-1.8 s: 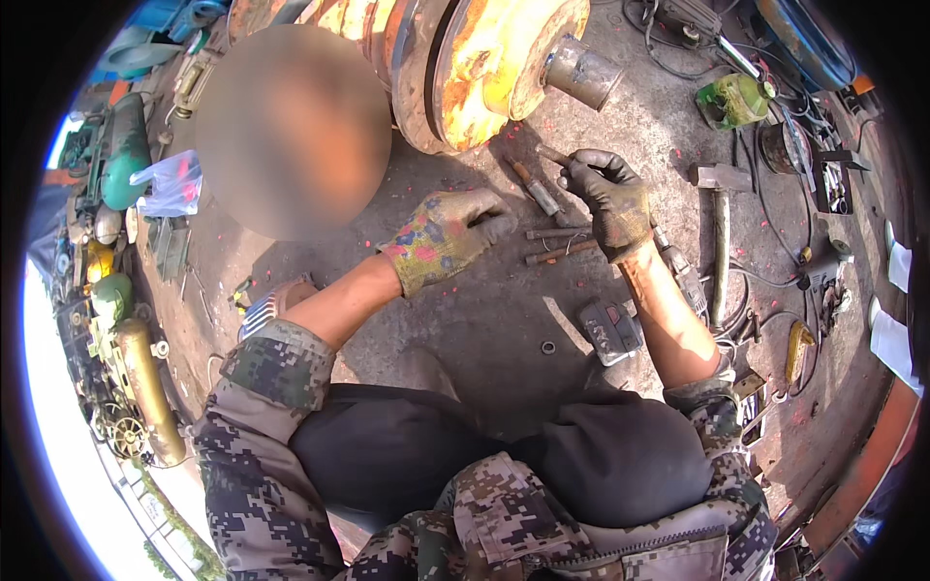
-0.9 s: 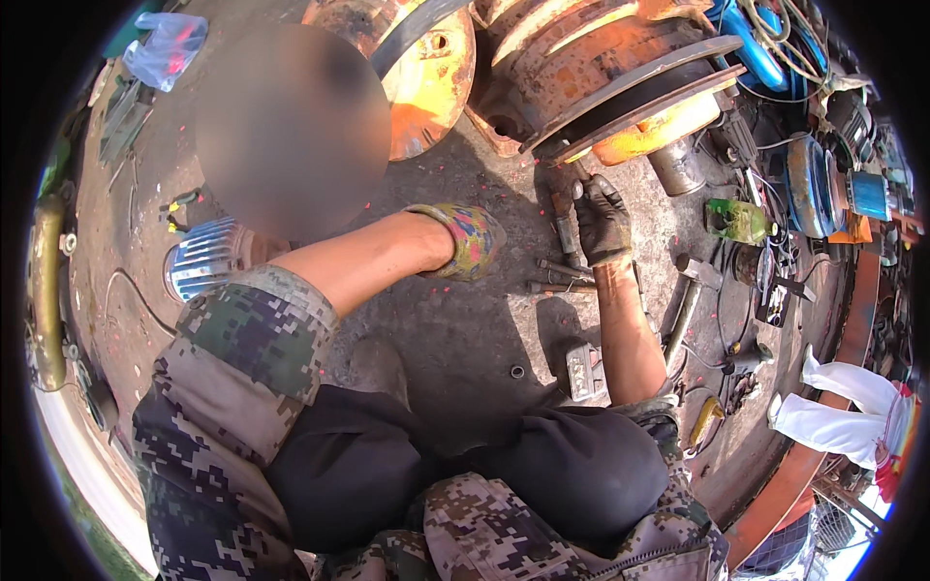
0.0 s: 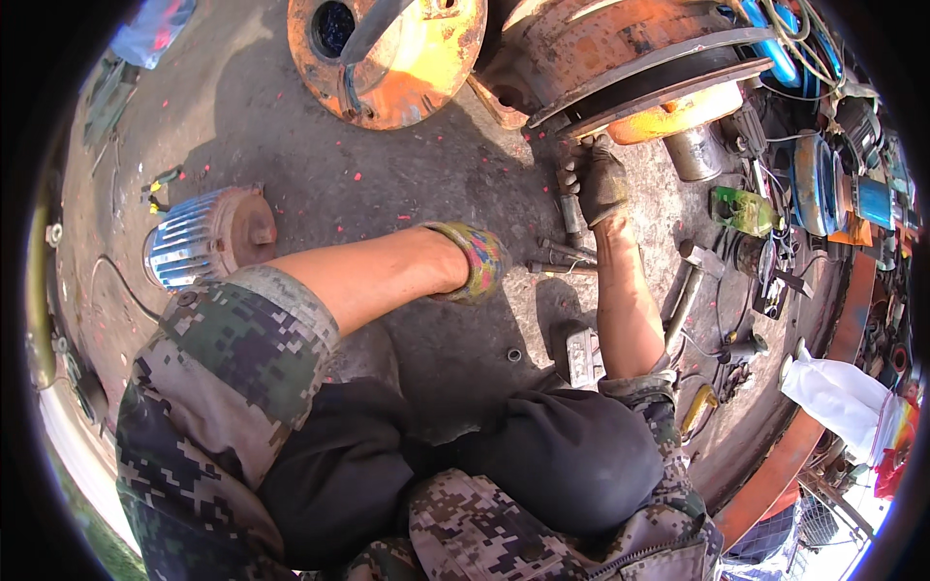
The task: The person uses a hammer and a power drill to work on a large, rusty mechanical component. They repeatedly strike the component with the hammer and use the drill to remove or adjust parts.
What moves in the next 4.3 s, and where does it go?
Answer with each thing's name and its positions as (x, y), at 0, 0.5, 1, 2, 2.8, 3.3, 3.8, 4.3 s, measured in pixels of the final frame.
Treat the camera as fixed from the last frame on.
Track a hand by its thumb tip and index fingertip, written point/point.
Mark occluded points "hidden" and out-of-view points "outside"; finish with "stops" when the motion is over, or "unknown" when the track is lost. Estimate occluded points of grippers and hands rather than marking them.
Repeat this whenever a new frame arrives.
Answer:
cordless impact wrench: (589, 353) (589, 353) (612, 339) (597, 267) (593, 256) (593, 253) (591, 253) (604, 261)
paint-stained work glove: (471, 260) (460, 263) (479, 242) (564, 194) (576, 195) (576, 192) (571, 188) (567, 188)
left hand: (464, 285)/(467, 279) (478, 286)/(474, 272) (490, 266)/(475, 252) (600, 176)/(594, 181) (603, 168)/(596, 179) (601, 164)/(594, 173) (595, 158)/(587, 163) (595, 164)/(580, 167)
right hand: (596, 136)/(573, 141) (613, 172)/(597, 184) (611, 335)/(606, 323) (604, 253)/(592, 235) (607, 252)/(600, 239) (605, 252)/(595, 238) (605, 250)/(587, 228) (603, 246)/(602, 224)

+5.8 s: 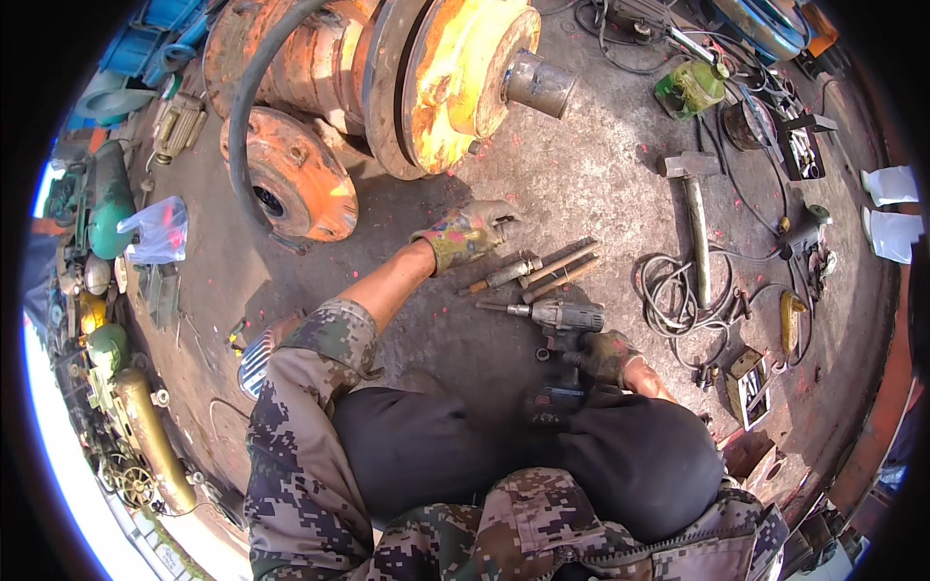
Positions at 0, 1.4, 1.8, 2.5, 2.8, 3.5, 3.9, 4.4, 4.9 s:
paint-stained work glove: (471, 232) (541, 236) (546, 228) (540, 239) (607, 198) (603, 227) (595, 239) (595, 225) (553, 223)
left hand: (520, 234)/(519, 227) (564, 201)/(597, 206) (577, 217)/(595, 219) (566, 223)/(578, 229) (544, 187)/(571, 186) unknown
right hand: (563, 359)/(582, 346) (590, 171)/(581, 190) (576, 176)/(586, 198) (570, 176)/(574, 197) (655, 169)/(651, 187) (637, 212)/(624, 231) (633, 223)/(612, 243) (640, 210)/(624, 222) (611, 165)/(582, 200)

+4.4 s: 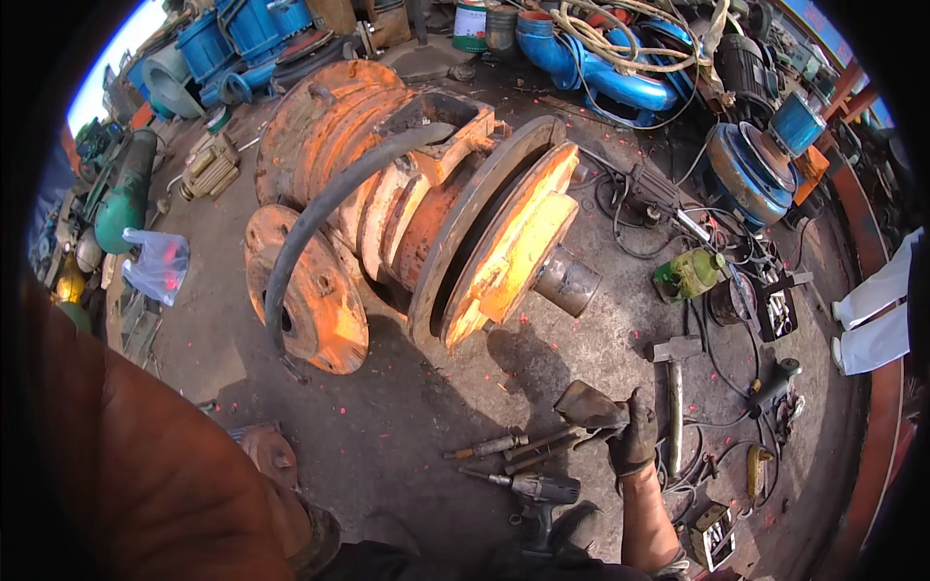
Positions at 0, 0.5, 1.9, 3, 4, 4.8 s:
paint-stained work glove: (589, 407) (559, 411) (479, 413) (451, 437) (431, 450) (413, 464)
left hand: (247, 569)/(170, 436) (536, 414)/(557, 385) (454, 411)/(466, 415) (461, 423)/(480, 412) (463, 423)/(501, 441) (471, 430)/(503, 448)
right hand: (633, 396)/(616, 405) (619, 359)/(587, 390) (492, 449)/(495, 445) (451, 486)/(447, 474) (444, 511)/(435, 501) (494, 481)/(495, 454)

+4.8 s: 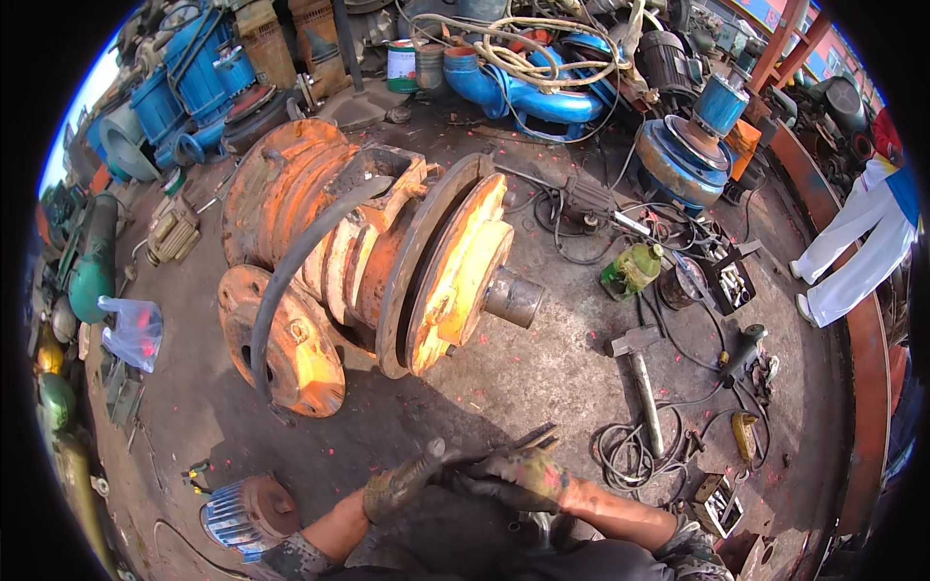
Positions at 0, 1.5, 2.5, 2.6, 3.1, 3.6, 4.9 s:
sledge hammer: (644, 381) (581, 289) (549, 259) (562, 266) (553, 256) (564, 405) (476, 419)
paint-stained work glove: (404, 484) (329, 194) (334, 188) (329, 191) (333, 192) (306, 209) (279, 219)
left hand: (445, 442)/(483, 459) (365, 191)/(366, 191) (368, 190)/(371, 192) (360, 191)/(363, 192) (363, 191)/(365, 194) (331, 211)/(332, 212) (290, 249)/(292, 257)
right hand: (482, 490)/(477, 465) (563, 314)/(561, 321) (509, 282)/(511, 290) (531, 293)/(533, 301) (511, 285)/(520, 293) (507, 439)/(514, 451) (417, 456)/(415, 462)

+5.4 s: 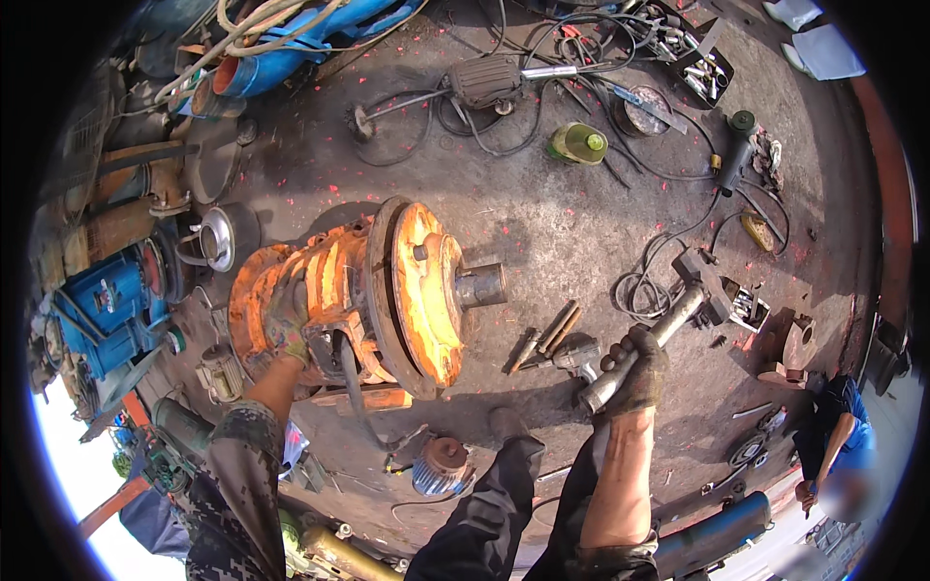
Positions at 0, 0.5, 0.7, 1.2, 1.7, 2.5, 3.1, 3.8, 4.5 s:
sledge hammer: (666, 322) (618, 277) (484, 284) (569, 384) (511, 372) (576, 361) (560, 337) (599, 354) (585, 272)
paint-stained work glove: (285, 320) (292, 319) (296, 313) (293, 315) (287, 316) (275, 311) (254, 316) (278, 318) (297, 316)
left hand: (306, 308)/(306, 301) (308, 292)/(305, 283) (311, 284)/(308, 275) (312, 282)/(303, 270) (311, 284)/(304, 270) (293, 307)/(299, 300) (269, 325)/(281, 320) (307, 309)/(298, 289) (312, 282)/(310, 272)
right hand: (634, 330)/(632, 336) (594, 300)/(597, 304) (517, 313)/(520, 323) (557, 421)/(562, 417) (501, 417)/(504, 415) (552, 395)/(556, 392) (538, 377)/(540, 373) (574, 390)/(577, 384) (579, 303)/(584, 303)

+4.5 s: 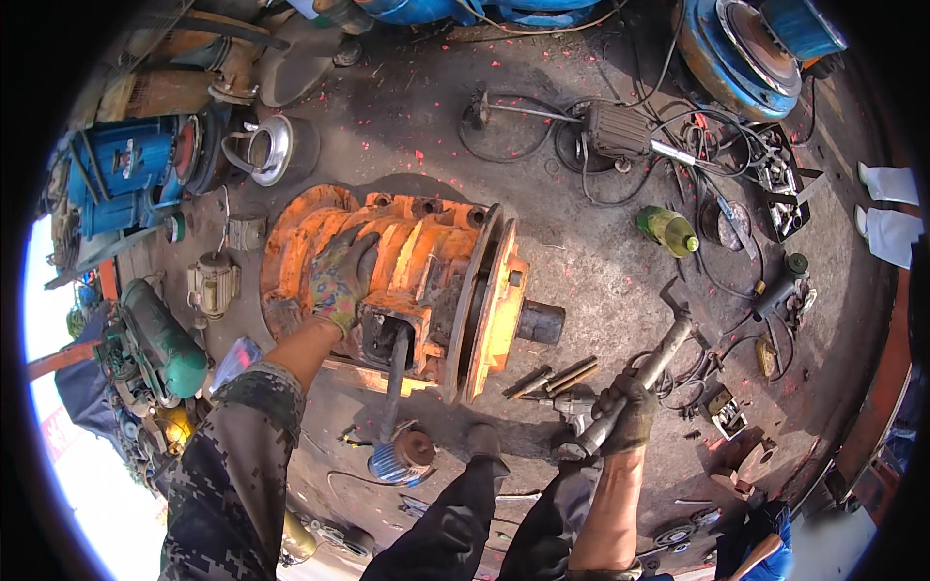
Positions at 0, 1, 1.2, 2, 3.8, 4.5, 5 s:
sledge hammer: (654, 363) (525, 413) (570, 429) (648, 333) (640, 334) stops
cordless impact wrench: (575, 415) (575, 415) (575, 415) (575, 415) (568, 376) (571, 371) (572, 368)
paint-stained work glove: (341, 279) (334, 277) (336, 276) (324, 282) (527, 363) (543, 349) (545, 346)
left hand: (372, 250)/(371, 238) (370, 244)/(367, 233) (368, 248)/(362, 236) (358, 241)/(348, 232) (538, 340)/(555, 335) (546, 326)/(560, 326) (545, 323)/(562, 320)
right hand: (623, 376)/(625, 377) (491, 456)/(497, 449) (537, 465)/(544, 459) (635, 373)/(636, 368) (565, 369)/(559, 362) stops

